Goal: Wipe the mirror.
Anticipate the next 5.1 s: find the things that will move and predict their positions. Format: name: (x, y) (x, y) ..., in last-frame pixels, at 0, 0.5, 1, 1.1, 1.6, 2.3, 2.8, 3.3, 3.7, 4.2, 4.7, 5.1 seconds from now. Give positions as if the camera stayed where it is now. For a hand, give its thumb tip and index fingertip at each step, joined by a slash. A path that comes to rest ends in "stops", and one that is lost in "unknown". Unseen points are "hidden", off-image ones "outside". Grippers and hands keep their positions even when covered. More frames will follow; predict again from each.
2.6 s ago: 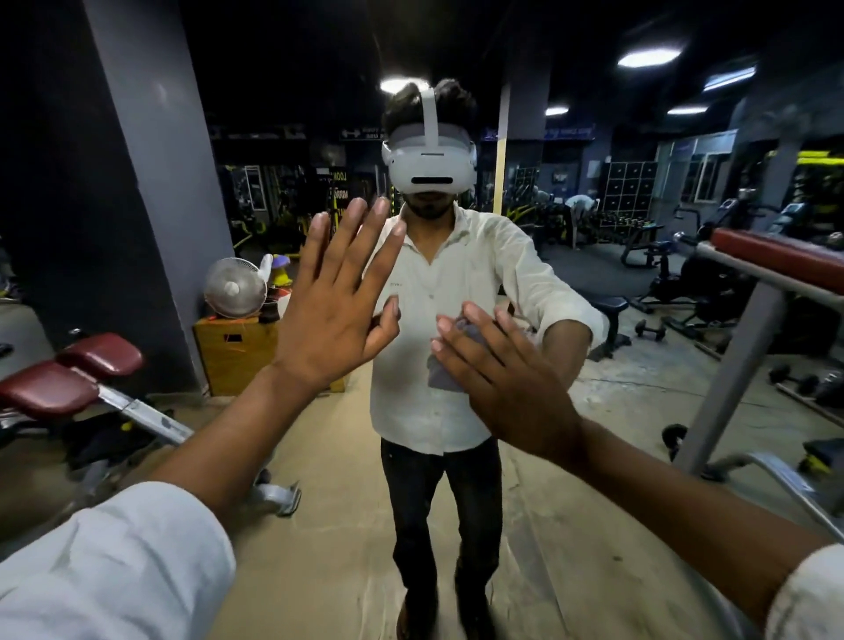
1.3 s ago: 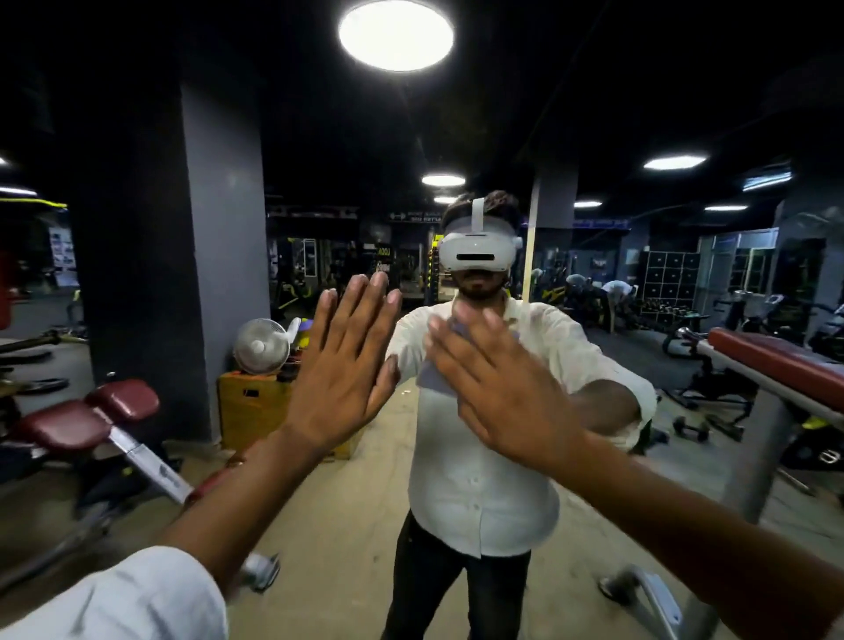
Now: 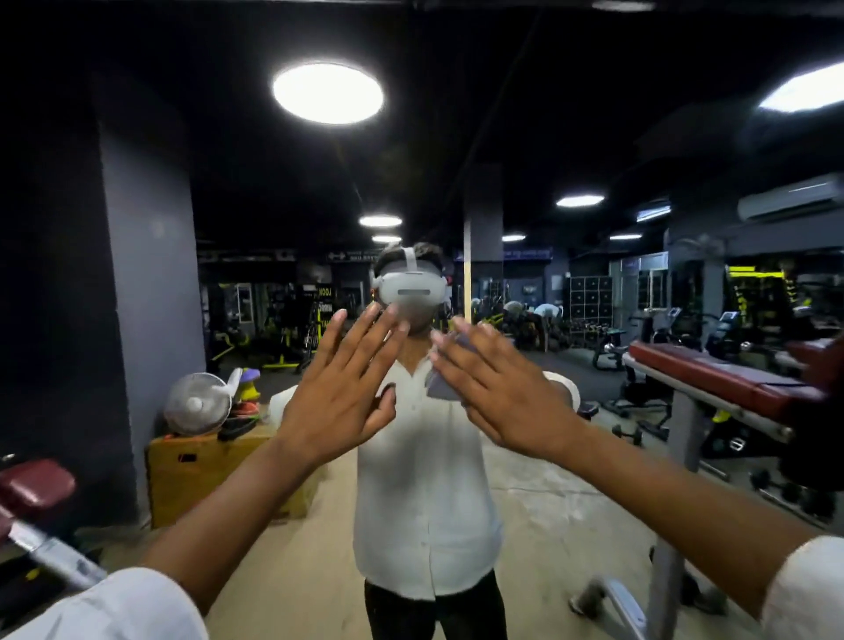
small grey cloth: (447, 373) (512, 299) (585, 242) (547, 297) (505, 559) (541, 465) (595, 371) (651, 260) (607, 495) (647, 540) (732, 269) (754, 280)
left hand: (390, 380)/(398, 318) (476, 303)/(474, 254) (489, 327)/(494, 266) (486, 331)/(492, 269) (475, 477)/(473, 418) (474, 441)/(478, 386) (564, 324)/(564, 266) (588, 311)/(585, 253) (581, 428)/(600, 376) (576, 458)/(598, 404) (649, 292)/(660, 232) (674, 315)/(689, 256)
right hand: (464, 388)/(439, 341) (530, 315)/(513, 263) (593, 271)/(609, 208) (562, 318)/(557, 264) (522, 601)/(483, 573) (560, 478)/(528, 440) (612, 384)/(589, 338) (666, 278)/(667, 224) (626, 509)/(596, 482) (662, 563)/(628, 548) (742, 290)/(761, 235) (768, 302)/(796, 245)

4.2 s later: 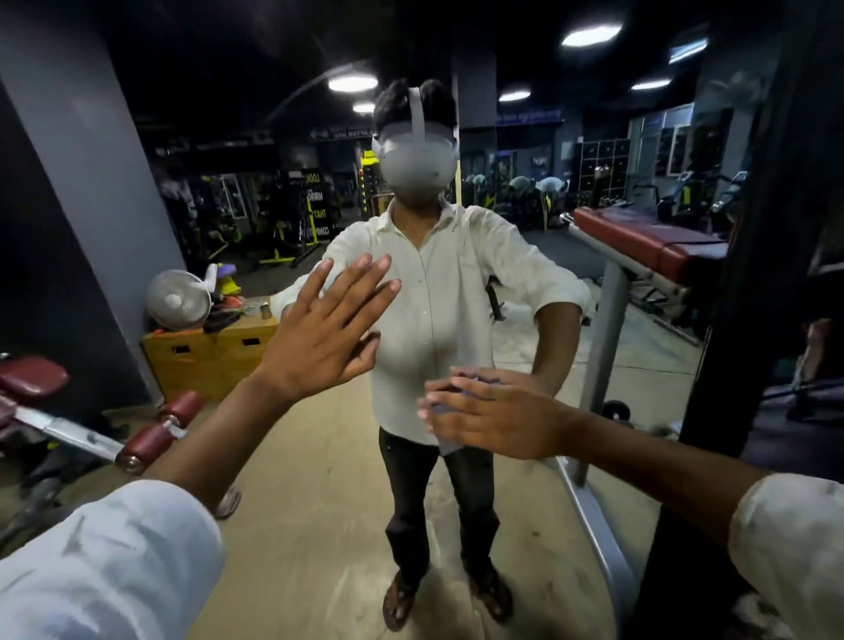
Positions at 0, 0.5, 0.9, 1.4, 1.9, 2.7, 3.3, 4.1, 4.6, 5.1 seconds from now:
small grey cloth: (451, 399) (541, 85) (574, 101) (616, 128) (524, 220) (628, 254) (554, 277) (548, 369) (637, 349) (649, 321)
left hand: (374, 327)/(387, 270) (431, 127)/(431, 33) (467, 157)/(480, 69) (510, 213)/(537, 134) (481, 242)/(502, 173) (433, 325)/(441, 270) (444, 334)/(445, 274) (516, 357)/(521, 301) (588, 378)/(605, 327) (584, 386)/(597, 333)
right hand: (464, 417)/(428, 406) (559, 117)/(569, 27) (600, 133)/(616, 40) (628, 159)/(655, 77) (549, 251)/(546, 186) (635, 274)/(674, 233) (558, 302)/(576, 251) (571, 387)/(552, 353) (651, 361)/(656, 320) (666, 337)/(666, 294)

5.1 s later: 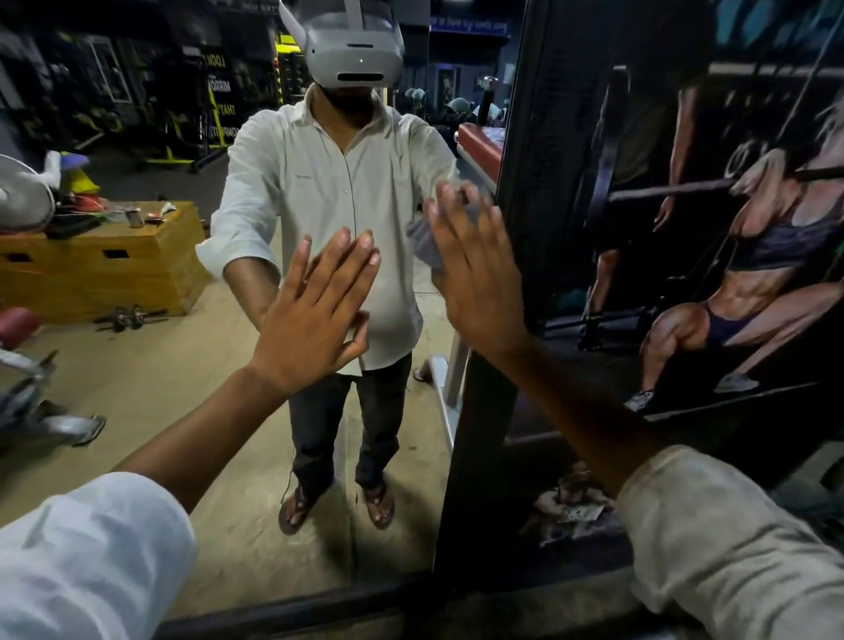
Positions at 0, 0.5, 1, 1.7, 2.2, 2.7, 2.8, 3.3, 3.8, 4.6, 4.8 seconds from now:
small grey cloth: (427, 238) (359, 255) (358, 365) (418, 273) (346, 249) (258, 357) (217, 269) (204, 307) (165, 356) (234, 200) (257, 316)
left hand: (361, 308)/(366, 247) (272, 345)/(263, 275) (285, 371)/(300, 310) (324, 360)/(336, 306) (240, 345)/(227, 272) (137, 371)/(141, 299) (117, 361)/(100, 278) (112, 355)/(77, 270) (70, 362)/(30, 277) (127, 333)/(106, 260) (133, 333)/(106, 261)
right hand: (448, 257)/(442, 205) (394, 267)/(359, 225) (374, 370)/(341, 349) (441, 292)/(427, 242) (371, 266)/(340, 219) (278, 372)/(242, 348) (249, 279)/(199, 234) (213, 331)/(167, 299) (194, 356)/(134, 338) (258, 214)/(231, 148) (291, 328)/(249, 295)

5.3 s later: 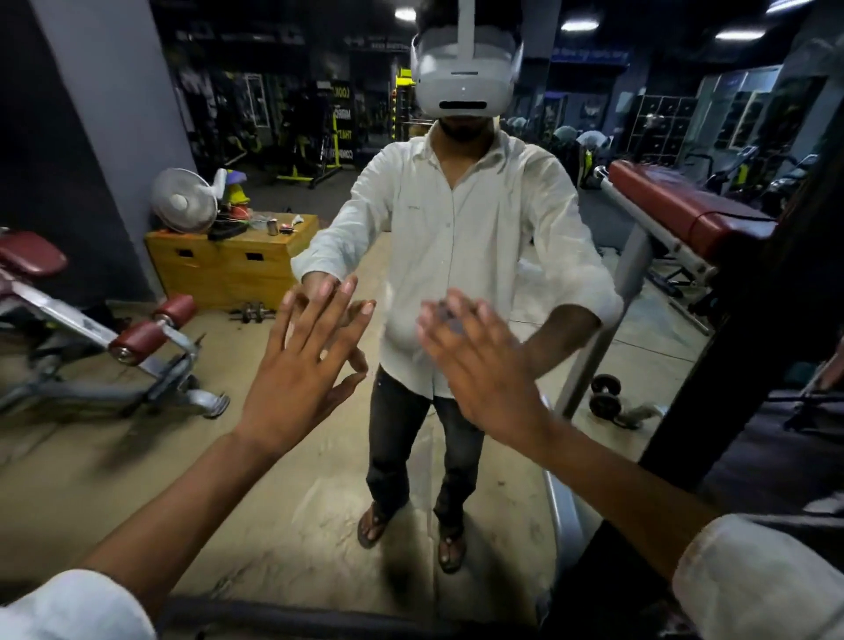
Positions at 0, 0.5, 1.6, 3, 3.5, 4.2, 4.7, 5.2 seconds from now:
small grey cloth: (442, 321) (360, 258) (246, 276) (139, 272) (129, 269) (127, 288) (68, 215) (59, 353)
left hand: (356, 358)/(356, 297) (282, 369)/(281, 298) (193, 368)/(189, 302) (100, 343)/(76, 270) (99, 348)/(76, 277) (98, 350)/(78, 283) (26, 332)/outside outside
right hand: (456, 355)/(432, 316) (391, 277)/(356, 232) (272, 288)/(232, 256) (157, 293)/(131, 257) (160, 279)/(122, 245) (132, 312)/(114, 281) (101, 234)/(59, 193) (77, 379)/(35, 362)

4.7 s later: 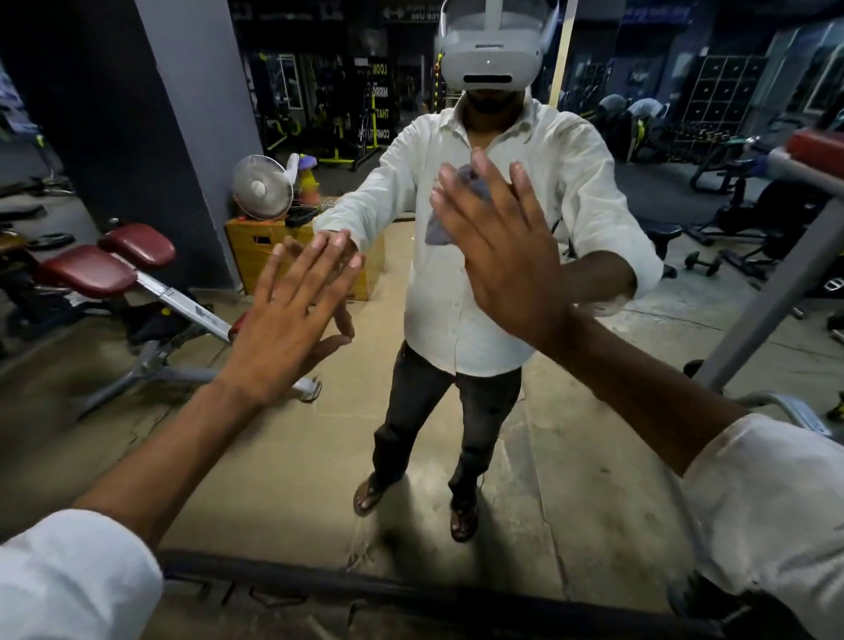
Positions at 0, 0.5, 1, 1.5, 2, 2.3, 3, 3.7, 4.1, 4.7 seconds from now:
small grey cloth: (451, 209) (362, 347) (325, 405) (296, 363) (281, 232) (262, 224) (276, 347) (180, 183) (121, 180) (82, 177)
left hand: (345, 327)/(344, 251) (306, 332)/(320, 268) (279, 328)/(280, 270) (234, 327)/(223, 271) (210, 308)/(213, 253) (223, 324)/(213, 253) (215, 343)/(212, 276) (90, 236)/(55, 142) (106, 252)/(66, 149) (66, 232)/(24, 136)
right hand: (480, 227)/(449, 185) (376, 372)/(346, 357) (342, 428)/(313, 409) (297, 391)/(271, 366) (285, 256)/(277, 204) (266, 237)/(258, 189) (292, 368)/(261, 351) (209, 194)/(158, 153) (149, 191)/(100, 154) (123, 206)/(47, 153)

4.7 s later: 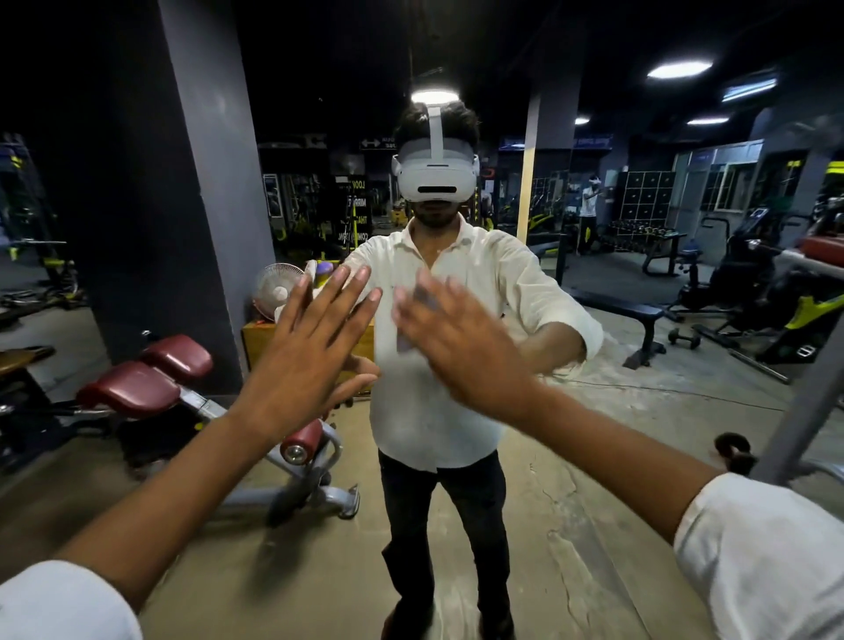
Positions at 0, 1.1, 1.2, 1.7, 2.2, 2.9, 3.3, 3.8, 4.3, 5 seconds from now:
small grey cloth: (413, 319) (452, 450) (440, 485) (374, 397) (299, 364) (282, 479) (328, 495) (379, 513) (273, 429) (179, 512)
left hand: (378, 370)/(368, 287) (379, 489)/(385, 430) (370, 487)/(385, 431) (285, 434)/(289, 372) (246, 430)/(253, 367) (246, 473)/(233, 412) unknown
right hand: (433, 342)/(400, 301) (466, 473)/(440, 445) (455, 518)/(424, 502) (386, 419)/(359, 393) (320, 378)/(288, 353) (287, 536)/(248, 517) unknown

